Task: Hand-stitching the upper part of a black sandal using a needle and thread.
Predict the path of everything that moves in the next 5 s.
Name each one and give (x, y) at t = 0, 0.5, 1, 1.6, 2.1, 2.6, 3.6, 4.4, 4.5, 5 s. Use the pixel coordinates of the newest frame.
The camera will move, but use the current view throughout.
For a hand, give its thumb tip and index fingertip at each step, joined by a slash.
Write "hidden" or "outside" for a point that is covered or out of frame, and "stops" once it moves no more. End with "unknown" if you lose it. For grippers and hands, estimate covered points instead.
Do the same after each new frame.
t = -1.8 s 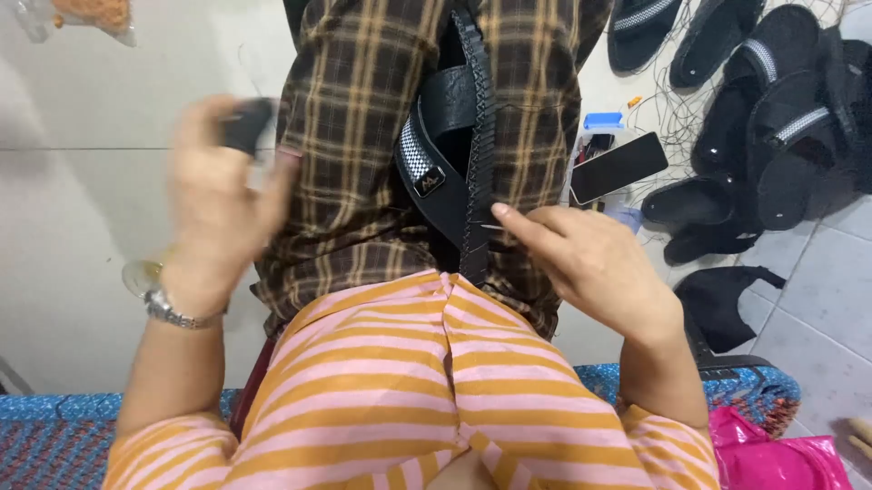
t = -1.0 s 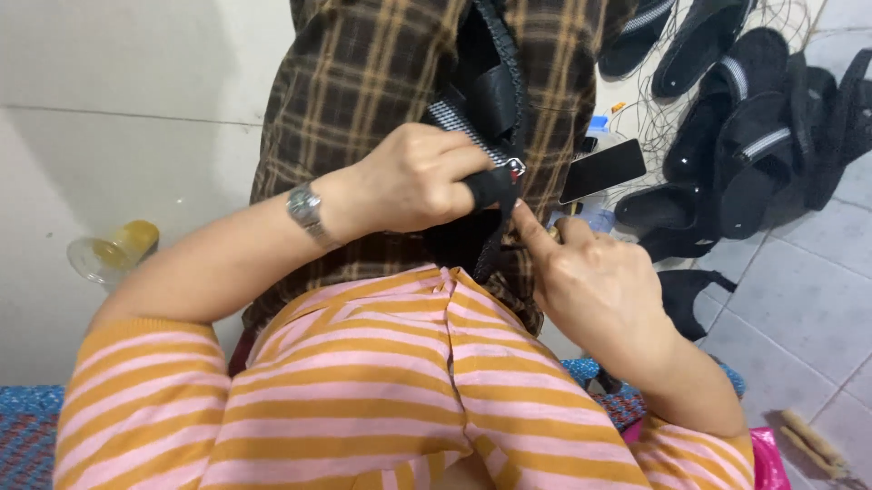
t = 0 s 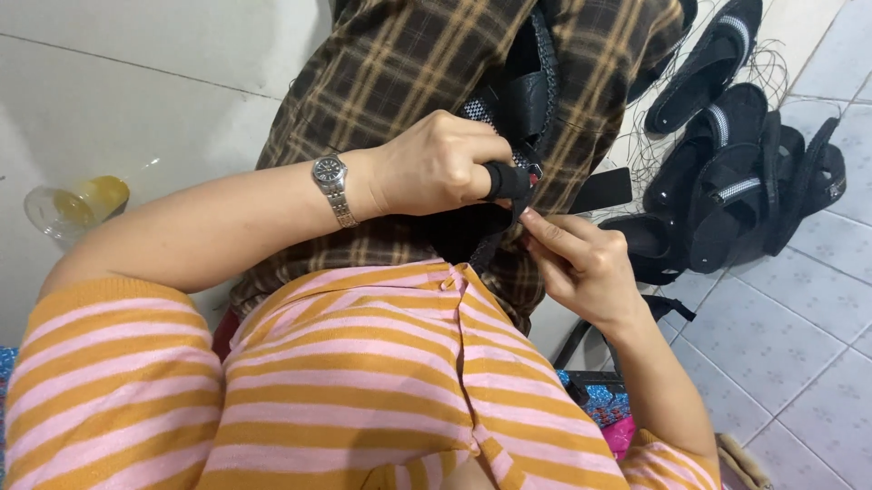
black cross-strap sandal: (514, 125) (509, 127) (509, 117) (486, 151) (490, 152) (501, 164) stops
wooden-handled stitching awl: (545, 238) (541, 238) (566, 221) (533, 239) (617, 289) (599, 299) (718, 276) (588, 247) (587, 240) (659, 222)
left hand: (522, 190)/(470, 179) (521, 194)/(475, 182) (417, 212)/(421, 197) (447, 228)/(446, 201) (432, 223)/(438, 206) (430, 217)/(438, 192) (398, 211)/(400, 185) (446, 255)/(479, 221) (441, 248)/(427, 208) (289, 185)/(246, 214)
right hand: (535, 240)/(519, 214) (523, 232)/(518, 213) (560, 215)/(549, 203) (525, 240)/(527, 237) (620, 327)/(600, 270) (569, 301)/(557, 292) (710, 248)/(736, 249) (555, 224)/(550, 235) (551, 219)/(545, 232) (623, 216)/(643, 189)

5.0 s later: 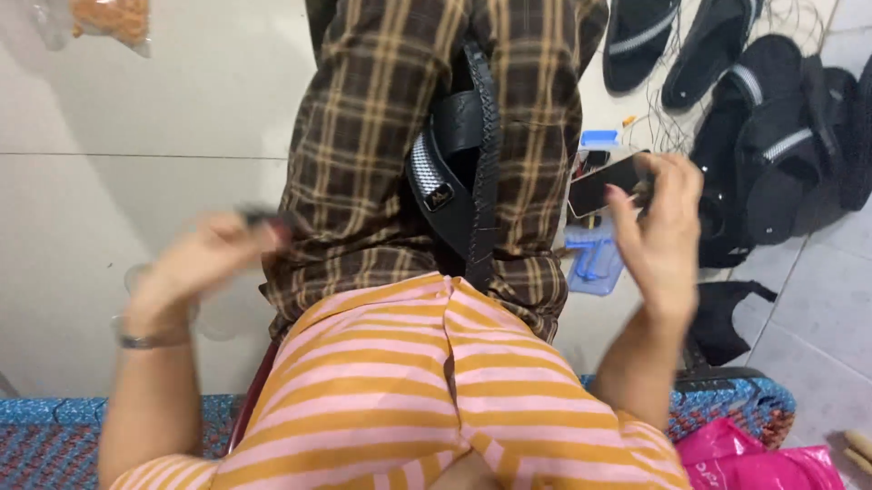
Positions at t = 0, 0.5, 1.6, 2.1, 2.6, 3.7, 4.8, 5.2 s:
wooden-handled stitching awl: (643, 195) (536, 233) (514, 234) (516, 231) (550, 261) (863, 268) (516, 247) (540, 231)
left hand: (292, 224)/(263, 254) (427, 199)/(421, 157) (391, 278)/(400, 259) (449, 246)/(451, 229) (394, 225)/(395, 207) (337, 208)/(327, 185) (374, 300)/(350, 323) (370, 208)/(299, 99)
right hand: (605, 196)/(619, 166) (534, 253)/(494, 219) (517, 249)/(504, 231) (527, 245)/(501, 222) (502, 267)/(522, 233) (839, 261)/(841, 243) (474, 228)/(473, 232) (543, 252)/(512, 213)

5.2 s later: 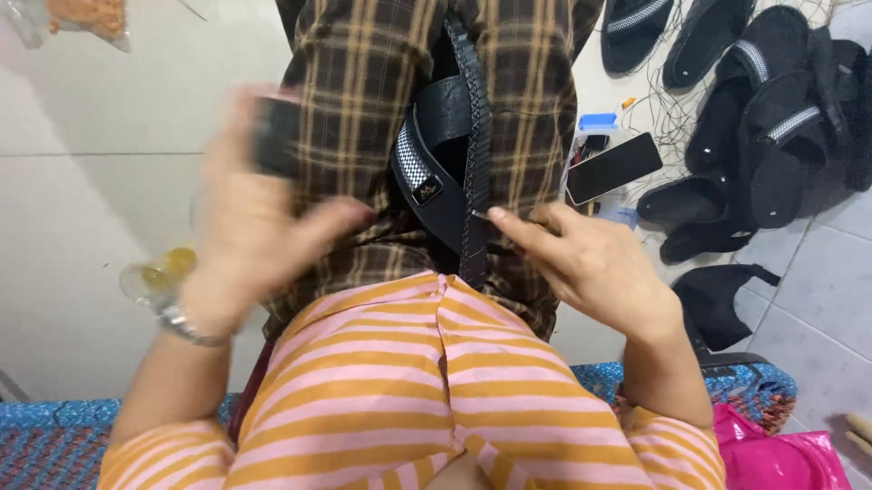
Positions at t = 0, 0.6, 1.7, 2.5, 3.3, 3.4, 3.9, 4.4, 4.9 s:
black cross-strap sandal: (446, 152) (458, 150) (459, 153) (458, 122) (458, 151) stops
wooden-handled stitching awl: (529, 229) (534, 225) (514, 220) (539, 198) (530, 251) (530, 245) (640, 279) (533, 238) (514, 225)
left hand: (352, 209)/(270, 99) (471, 270)/(435, 126) (474, 259)/(439, 126) (380, 236)/(381, 224) (482, 255)/(447, 149) (481, 256)/(449, 148) (471, 259)/(435, 139) (466, 264)/(437, 133) (471, 266)/(451, 137)
right hand: (532, 250)/(499, 211) (527, 251)/(486, 210) (497, 227)/(488, 207) (524, 203)/(514, 192) (542, 277)/(503, 227) (545, 267)/(500, 224) (631, 303)/(584, 252) (530, 260)/(489, 217) (508, 248)/(477, 212)

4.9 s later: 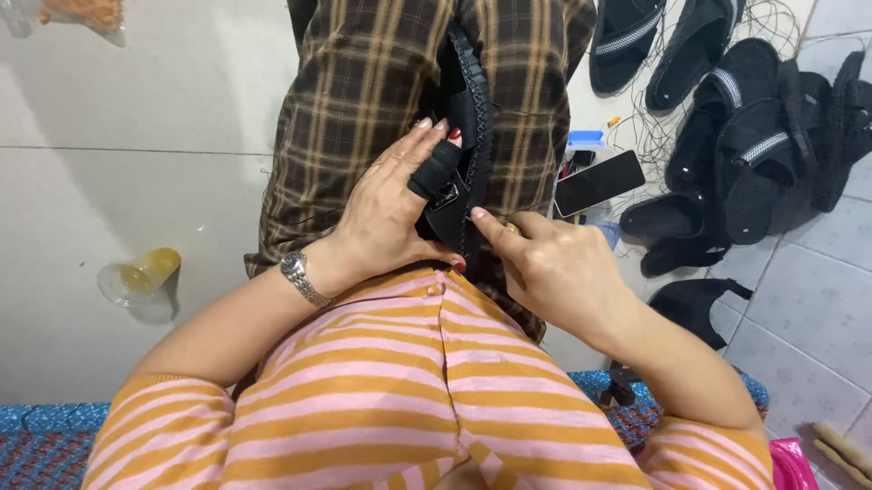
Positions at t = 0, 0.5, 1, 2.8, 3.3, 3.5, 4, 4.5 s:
wooden-handled stitching awl: (512, 229) (535, 242) (506, 228) hidden (551, 237) (549, 235) (524, 233) (535, 225)
left hand: (469, 268)/(454, 142) (374, 253)/(375, 221) (412, 245)/(413, 222) (297, 206)/(282, 178) (402, 318)/(435, 294) (404, 259)/(394, 211) (302, 252)/(285, 272) (428, 215)/(437, 178)
right hand: (505, 250)/(477, 215) (483, 259)/(470, 223) (493, 245)/(483, 227) unknown

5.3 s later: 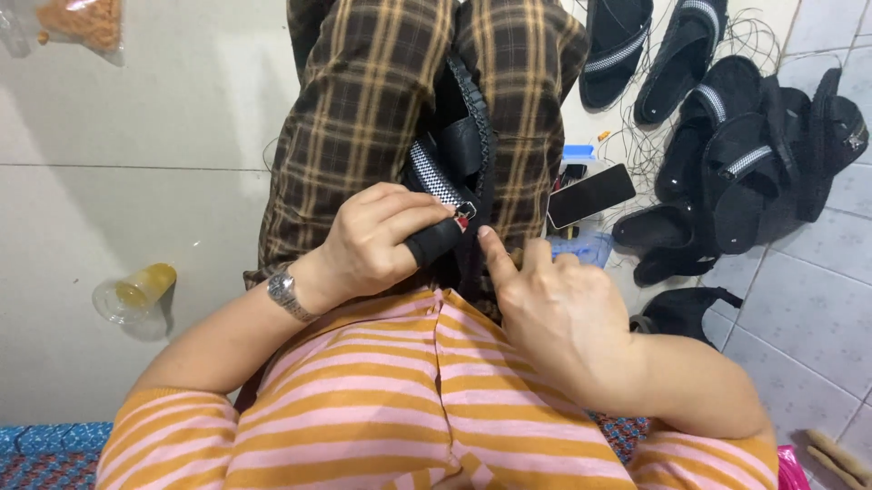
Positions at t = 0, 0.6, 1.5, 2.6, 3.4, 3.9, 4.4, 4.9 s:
wooden-handled stitching awl: (523, 261) (491, 257) (575, 269) (495, 253) (538, 282) (509, 304) (539, 311) (608, 270)
left hand: (442, 231)/(447, 222) (368, 278)/(366, 260) (361, 228)/(363, 210) (374, 304)/(386, 290) (375, 241)/(374, 217) (393, 243)/(395, 221) (403, 243)/(404, 220) (338, 232)/(337, 212)
right hand: (518, 284)/(485, 232) (498, 280)/(485, 250) (591, 280)/(560, 246) (498, 264)/(493, 264) (501, 284)/(505, 251) (483, 294)/(480, 276) (528, 294)/(526, 279) (643, 235)/(652, 235)

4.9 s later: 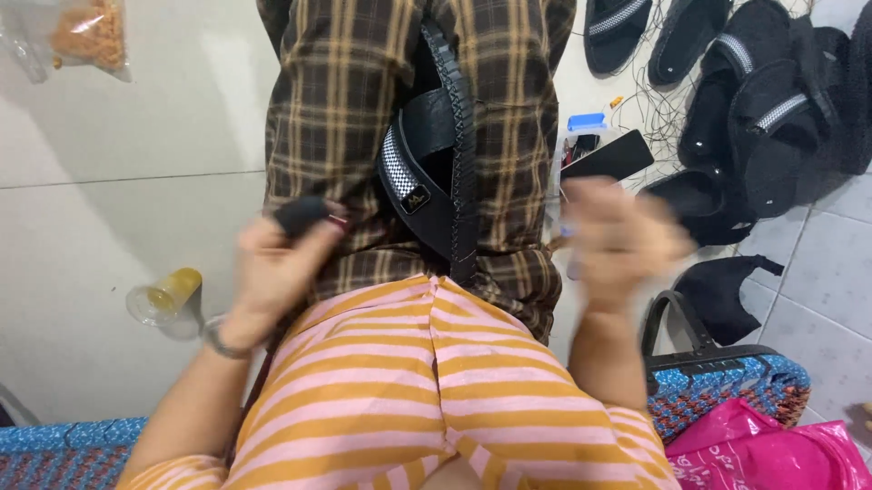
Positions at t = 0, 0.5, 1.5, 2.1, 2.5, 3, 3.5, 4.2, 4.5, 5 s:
black cross-strap sandal: (428, 161) (428, 161) (428, 161) (451, 155) (453, 151) (457, 152) (455, 148) (456, 134) (472, 145) (433, 164)
wooden-handled stitching awl: (613, 238) (707, 212) (522, 223) (535, 219) (535, 219) (521, 223) (517, 216) (559, 192) (574, 190) (513, 216)
left hand: (334, 220)/(332, 199) (391, 254)/(382, 210) (236, 180)/(193, 196) (471, 269)/(421, 133) (473, 270)/(425, 134) (483, 262)/(445, 134) (470, 264)/(447, 135) (439, 249)/(414, 207) (453, 279)/(422, 213) (371, 267)/(373, 249)
right hand: (648, 197)/(658, 197) (683, 179)/(653, 159) (527, 232)/(494, 199) (540, 247)/(486, 206) (540, 242)/(488, 205) (528, 254)/(484, 200) (511, 245)/(476, 201) (536, 192)/(523, 176) (539, 197)/(536, 191) (504, 217)/(493, 203)

